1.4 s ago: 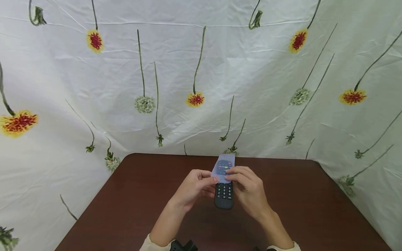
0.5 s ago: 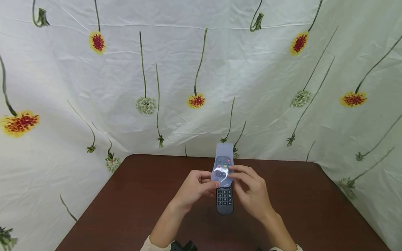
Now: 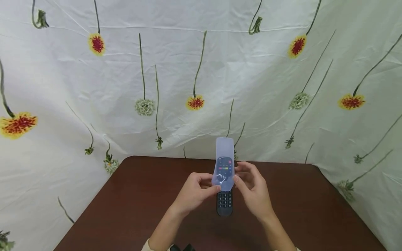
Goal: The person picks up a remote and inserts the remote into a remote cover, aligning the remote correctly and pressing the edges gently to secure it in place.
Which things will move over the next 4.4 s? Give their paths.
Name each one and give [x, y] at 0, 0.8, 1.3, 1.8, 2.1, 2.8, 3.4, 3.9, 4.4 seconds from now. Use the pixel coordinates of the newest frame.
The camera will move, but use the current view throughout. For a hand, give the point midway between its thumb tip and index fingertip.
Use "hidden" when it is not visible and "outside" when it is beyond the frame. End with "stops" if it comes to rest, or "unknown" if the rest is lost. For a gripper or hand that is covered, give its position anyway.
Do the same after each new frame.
black remote control: [225, 188] [221, 180] [220, 181] [218, 178] [219, 178] [218, 177] [219, 175] stops
translucent silicone remote cover: [224, 165] [227, 160] [224, 160] [220, 157] stops
left hand: [214, 183] [211, 179] [210, 173] stops
right hand: [227, 170] [216, 179] [216, 179] [211, 187] [210, 189] [209, 188] [210, 187] stops

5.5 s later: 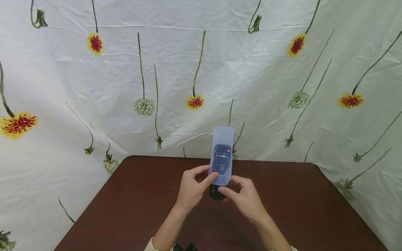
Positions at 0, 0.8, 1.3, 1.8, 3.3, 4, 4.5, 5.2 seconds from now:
black remote control: [220, 172] [220, 173] [221, 174] [228, 171] [231, 167] [232, 167] [232, 166] [229, 161]
translucent silicone remote cover: [222, 156] [221, 157] [224, 159] [229, 155] [234, 154] [234, 155] [235, 153] [232, 148]
left hand: [209, 170] [210, 171] [211, 171] [216, 181] [216, 188] [216, 189] [217, 188] [212, 181]
right hand: [211, 183] [221, 175] [219, 179] [225, 174] [228, 175] [228, 176] [228, 171] [218, 178]

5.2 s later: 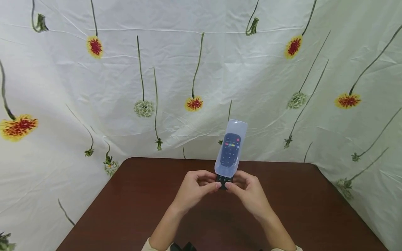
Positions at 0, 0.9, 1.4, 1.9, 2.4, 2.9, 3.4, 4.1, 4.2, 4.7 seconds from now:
black remote control: [228, 161] [214, 168] [214, 169] [217, 167] [218, 165] [218, 164] [228, 158] [225, 158] [225, 159] [228, 161]
translucent silicone remote cover: [231, 149] [216, 156] [217, 156] [219, 155] [219, 156] [220, 156] [230, 149] [225, 149] [226, 150] [229, 152]
left hand: [211, 181] [198, 164] [201, 167] [204, 168] [205, 169] [205, 168] [209, 176] [212, 179] stops
right hand: [217, 179] [206, 185] [205, 186] [208, 184] [208, 182] [209, 181] [217, 175] [218, 174] [222, 171] [227, 172]

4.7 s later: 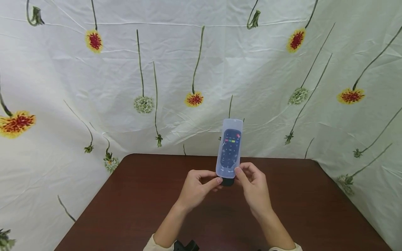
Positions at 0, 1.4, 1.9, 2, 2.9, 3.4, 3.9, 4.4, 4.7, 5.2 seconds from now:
black remote control: [229, 158] [229, 156] [235, 158] [234, 158] [215, 169] stops
translucent silicone remote cover: [230, 149] [229, 149] [238, 151] [236, 150] [216, 162] stops
left hand: [214, 178] [213, 177] [212, 177] [212, 177] [202, 166] [201, 163] [203, 165] stops
right hand: [228, 169] [225, 169] [219, 171] [219, 170] [206, 183] [204, 181] [205, 181] [205, 182] [205, 182] [211, 171]

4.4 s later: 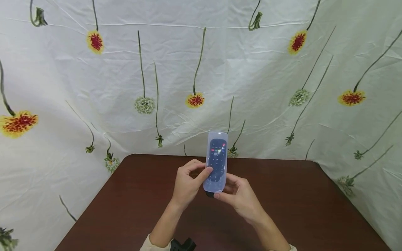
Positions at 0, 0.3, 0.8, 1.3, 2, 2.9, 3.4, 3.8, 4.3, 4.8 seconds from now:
black remote control: [216, 168] [215, 168] [216, 169] [217, 170] [212, 169] [213, 168] [213, 169] [214, 171] [220, 168] [231, 161]
translucent silicone remote cover: [216, 162] [215, 163] [216, 162] [217, 164] [211, 164] [212, 164] [212, 165] [214, 167] [220, 165] [232, 157]
left hand: [204, 167] [203, 167] [204, 167] [205, 167] [201, 164] [204, 167] [203, 167] [206, 168] [209, 169] [220, 190]
right hand: [205, 183] [205, 183] [212, 172] [212, 172] [204, 188] [204, 188] [208, 180] [215, 177] [218, 173] [231, 169]

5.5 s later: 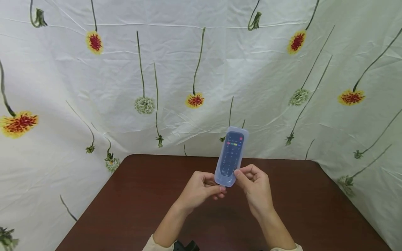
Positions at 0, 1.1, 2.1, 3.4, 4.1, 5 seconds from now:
black remote control: [230, 158] [230, 158] [215, 167] [210, 162] [212, 160] [221, 167]
translucent silicone remote cover: [231, 157] [230, 157] [215, 166] [211, 162] [212, 161] [221, 168]
left hand: [218, 186] [211, 184] [202, 168] [199, 164] [201, 167] [209, 172]
right hand: [227, 171] [228, 171] [217, 178] [204, 183] [206, 181] [216, 172]

